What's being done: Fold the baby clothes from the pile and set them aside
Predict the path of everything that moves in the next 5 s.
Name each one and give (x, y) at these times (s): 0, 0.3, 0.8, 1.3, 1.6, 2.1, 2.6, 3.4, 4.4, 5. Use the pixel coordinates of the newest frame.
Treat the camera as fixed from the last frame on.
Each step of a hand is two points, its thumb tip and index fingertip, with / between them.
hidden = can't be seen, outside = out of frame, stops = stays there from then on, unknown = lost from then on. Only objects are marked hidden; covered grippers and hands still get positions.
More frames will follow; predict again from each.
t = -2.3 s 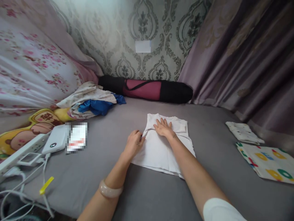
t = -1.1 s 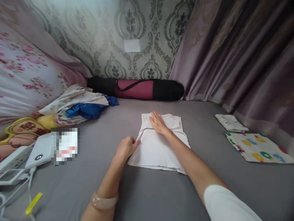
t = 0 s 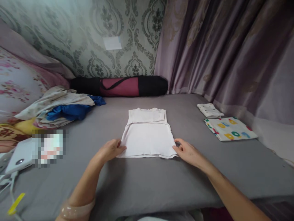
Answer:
white baby shirt: (147, 133) (148, 133) (148, 133) (149, 131) (150, 137) (149, 129) (149, 123) stops
left hand: (125, 146)/(118, 149) (123, 144)/(123, 141) (117, 153)/(125, 144) (119, 148)/(126, 144) (117, 152)/(125, 152) (125, 128)/(125, 132) (127, 113)/(127, 116) (126, 128)/(123, 133) (125, 131)/(125, 132) (122, 134)/(121, 136)
right hand: (173, 146)/(173, 143) (177, 156)/(174, 142) (180, 151)/(170, 146) (187, 149)/(172, 141) (191, 156)/(175, 147) (175, 130)/(173, 133) (169, 115)/(169, 118) (173, 124)/(173, 130) (173, 131)/(172, 132) (173, 134)/(175, 135)

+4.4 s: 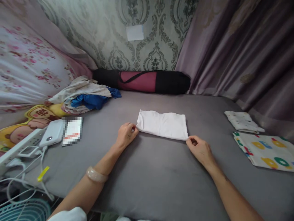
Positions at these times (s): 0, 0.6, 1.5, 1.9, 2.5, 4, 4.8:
left hand: (136, 129)/(136, 130) (133, 132)/(132, 133) (155, 121)/(155, 118) (155, 122)/(149, 114) (153, 121)/(148, 115) (160, 123)/(158, 117) (146, 119)/(142, 114)
right hand: (189, 140)/(188, 141) (189, 142)/(191, 144) (157, 124)/(156, 118) (159, 124)/(163, 117) (171, 123)/(172, 117) (162, 124)/(161, 117) (178, 124)/(180, 118)

